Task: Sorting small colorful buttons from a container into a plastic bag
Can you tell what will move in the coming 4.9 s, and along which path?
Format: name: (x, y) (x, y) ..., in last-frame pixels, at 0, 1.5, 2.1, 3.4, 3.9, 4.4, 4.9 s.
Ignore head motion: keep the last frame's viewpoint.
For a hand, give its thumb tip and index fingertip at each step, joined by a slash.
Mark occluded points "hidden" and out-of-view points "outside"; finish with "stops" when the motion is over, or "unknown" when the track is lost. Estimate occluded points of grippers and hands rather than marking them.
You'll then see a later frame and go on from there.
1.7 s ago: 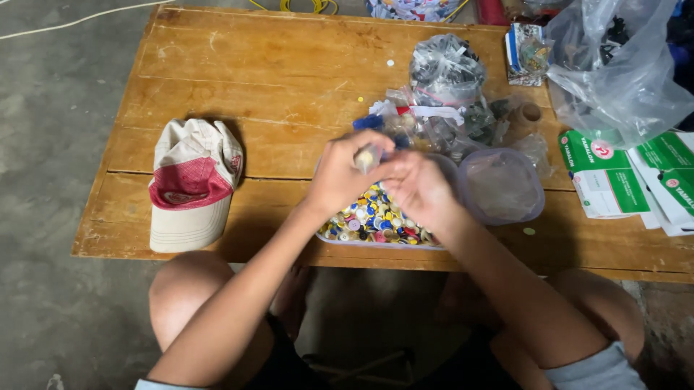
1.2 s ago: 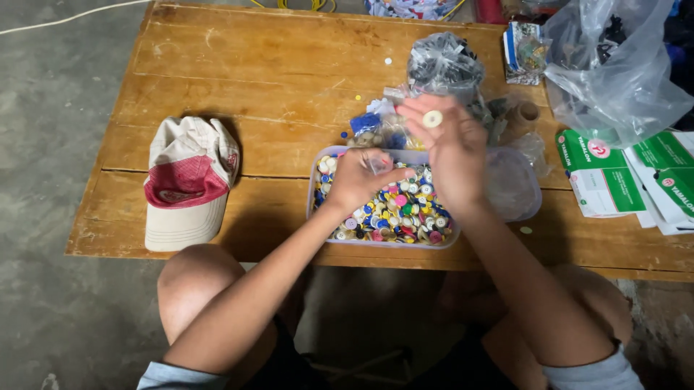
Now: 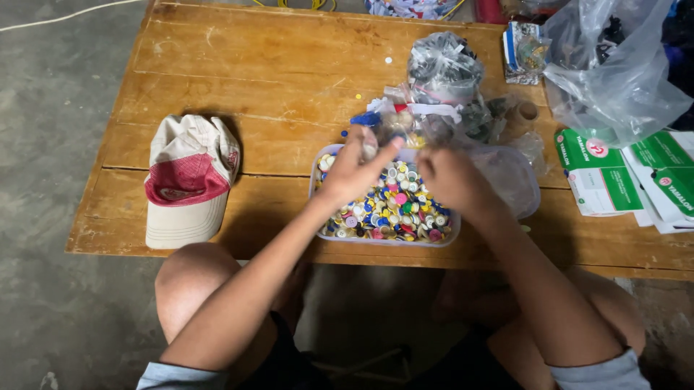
small clear plastic bag of cream buttons: (367, 149) (377, 134) (364, 145) (365, 181) (366, 161) (363, 151) (364, 170)
left hand: (396, 141)/(378, 143) (394, 118)/(390, 120) (356, 115)/(377, 118) (378, 170)/(380, 175) (380, 154)/(373, 160) (369, 142)/(374, 143) (376, 167)/(374, 170)
right hand: (418, 163)/(418, 167) (388, 211)/(385, 209) (383, 185)/(387, 177) (392, 235)/(394, 185) (382, 188)/(384, 172) (402, 208)/(392, 184) (410, 237)/(407, 185)

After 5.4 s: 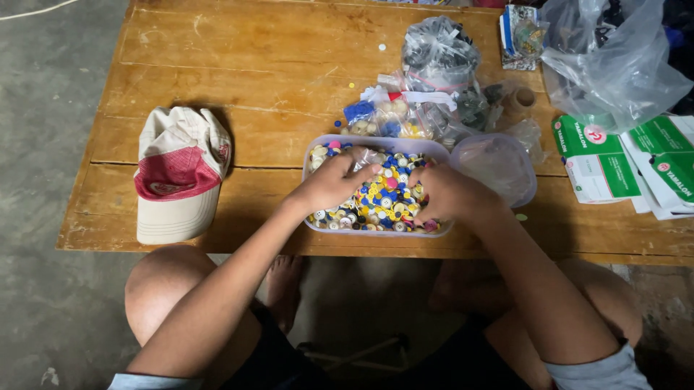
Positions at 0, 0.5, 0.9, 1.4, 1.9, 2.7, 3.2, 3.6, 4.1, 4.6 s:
small clear plastic bag of cream buttons: (362, 161) (359, 159) (360, 147) (371, 132) (368, 125) (353, 148) (347, 139) (319, 155) (325, 155) (374, 159)
left hand: (378, 166)/(373, 159) (376, 158)/(365, 148) (379, 149)/(373, 137) (403, 136)/(393, 116) (395, 125)/(395, 126) (374, 148)/(373, 135) (366, 132)/(369, 127) (341, 155)/(343, 139) (341, 153)/(347, 140) (389, 177)/(392, 145)
right hand: (415, 227)/(411, 191) (420, 200)/(419, 187) (409, 179)/(404, 182) (410, 183)/(409, 178) (397, 178)/(393, 173) (382, 172)/(383, 165) (381, 178)/(376, 168) (415, 193)/(417, 188) (400, 210)/(402, 204) (400, 161)/(401, 151)

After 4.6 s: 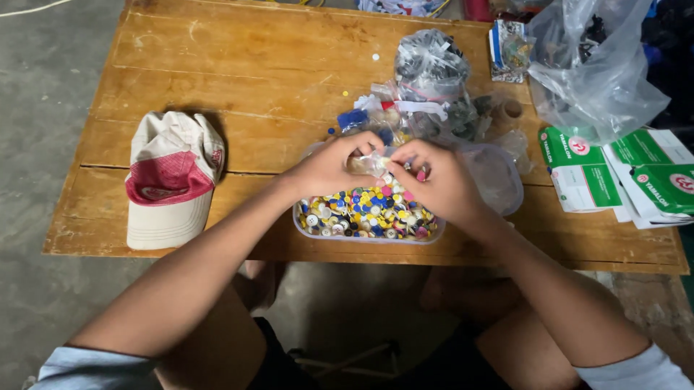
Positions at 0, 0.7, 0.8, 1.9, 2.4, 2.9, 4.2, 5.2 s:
small clear plastic bag of cream buttons: (365, 166) (336, 181) (331, 178) (344, 153) (323, 167) (329, 161) (338, 147) (364, 128)
left hand: (380, 183)/(383, 152) (352, 197)/(351, 175) (346, 194)/(343, 175) (362, 160)/(355, 145) (342, 177)/(336, 171) (348, 154)/(343, 153) (352, 143)/(356, 149) (372, 105)/(378, 113)
right hand: (391, 168)/(392, 158) (405, 216)/(408, 211) (406, 216)/(412, 214) (411, 198)/(411, 200) (410, 209)/(412, 207) (393, 203)/(396, 205) (395, 203)/(391, 200) (345, 216)/(339, 206)

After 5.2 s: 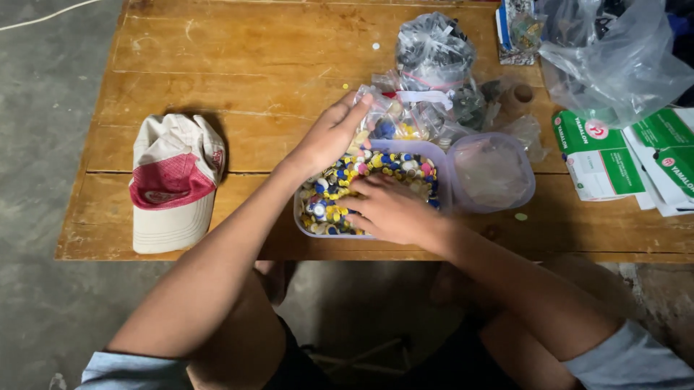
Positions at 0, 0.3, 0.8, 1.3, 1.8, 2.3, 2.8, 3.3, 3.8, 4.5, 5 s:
small clear plastic bag of cream buttons: (361, 122) (354, 130) (341, 139) (346, 137) (329, 139) (335, 139) (353, 140) (345, 149) (345, 146) (344, 147) (350, 144)
left hand: (367, 98)/(376, 106) (356, 105)/(370, 112) (356, 133)/(356, 119) (363, 141)/(354, 120) (341, 120)/(348, 135) (346, 111)/(351, 133) (369, 114)/(371, 138) (356, 120)/(361, 134) (357, 122)/(361, 137) (353, 118)/(356, 142) (366, 134)/(366, 139)
right hand: (345, 216)/(340, 204) (374, 203)/(367, 202) (421, 185)/(422, 185) (380, 166)/(367, 164) (366, 175)/(358, 170) (322, 226)/(304, 196) (356, 207)/(343, 198) (396, 179)/(390, 166) (369, 185)/(362, 182) (404, 227)/(408, 208) (387, 216)/(385, 202)

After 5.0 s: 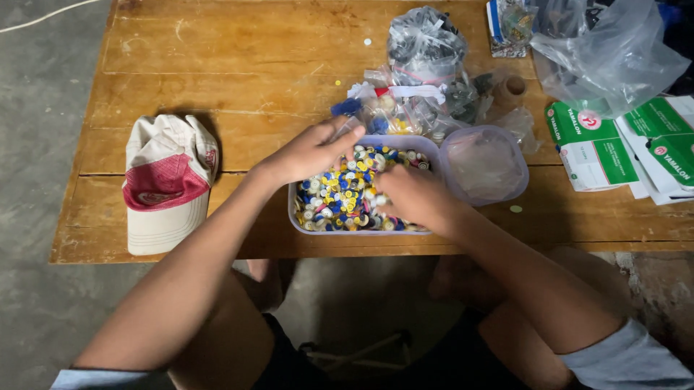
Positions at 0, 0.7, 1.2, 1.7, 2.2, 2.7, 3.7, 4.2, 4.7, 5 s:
small clear plastic bag of cream buttons: (343, 139) (343, 145) (336, 145) (356, 143) (368, 129) (319, 138) (354, 122) (350, 126) (324, 135) (324, 134)
left hand: (358, 129)/(359, 134) (359, 115)/(363, 135) (359, 155)/(353, 130) (379, 157)/(378, 135) (386, 157)/(384, 130) (334, 165)/(333, 140) (368, 133)/(368, 126) (370, 134)/(363, 121) (340, 145)/(337, 136) (340, 145)/(337, 132)
right hand: (382, 211)/(380, 197) (363, 203)/(354, 201) (379, 140)/(376, 136) (375, 129)/(378, 140) (388, 125)/(381, 120) (384, 193)/(386, 179) (373, 171)/(374, 171) (371, 179)/(365, 165) (355, 174)/(352, 167) (358, 175)/(358, 172)

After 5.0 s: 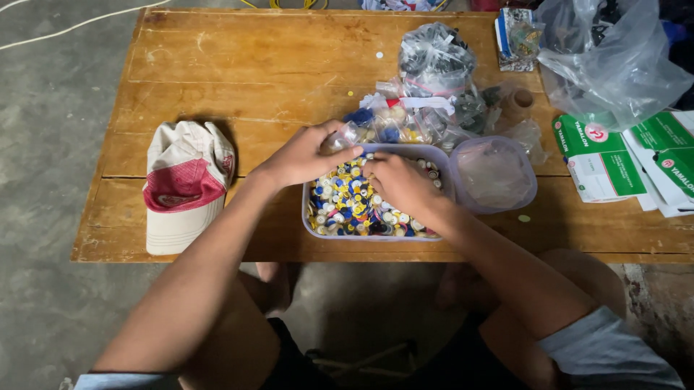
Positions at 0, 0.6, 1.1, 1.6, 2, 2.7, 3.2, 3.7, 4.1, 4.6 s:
small clear plastic bag of cream buttons: (339, 141) (367, 141) (343, 145) (332, 141) (364, 131) (348, 155) (343, 171) (346, 154) (359, 157) (367, 156)
left hand: (355, 152)/(352, 140) (382, 152)/(379, 144) (356, 156)/(352, 147) (342, 148)/(343, 141) (373, 151)/(372, 126) (351, 170)/(346, 159) (353, 180)/(344, 170) (353, 170)/(343, 166) (373, 169)/(364, 158) (381, 168)/(371, 161)
right hand: (370, 182)/(369, 179) (376, 183)/(368, 184) (373, 185)/(369, 182) (372, 197)/(366, 187) (380, 131)/(378, 140) (429, 194)/(423, 190) (403, 198)/(409, 205) (378, 200)/(375, 201) (402, 216)/(395, 217) (402, 158)/(395, 152)

